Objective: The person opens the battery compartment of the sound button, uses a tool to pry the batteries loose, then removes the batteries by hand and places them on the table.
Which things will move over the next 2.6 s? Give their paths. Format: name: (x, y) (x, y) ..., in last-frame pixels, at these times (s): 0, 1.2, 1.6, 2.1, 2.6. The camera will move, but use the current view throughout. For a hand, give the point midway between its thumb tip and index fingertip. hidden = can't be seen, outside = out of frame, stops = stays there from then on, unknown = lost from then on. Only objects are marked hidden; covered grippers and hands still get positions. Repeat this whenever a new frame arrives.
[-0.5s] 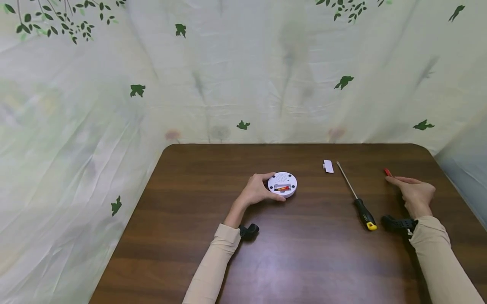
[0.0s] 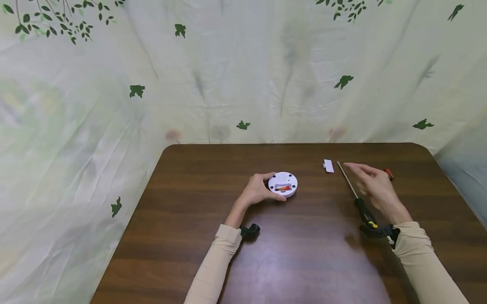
red and orange battery: (284, 188) (298, 182) (338, 175) (396, 168) (398, 174)
right hand: (339, 167) (295, 181) (335, 175) (390, 168) (393, 175)

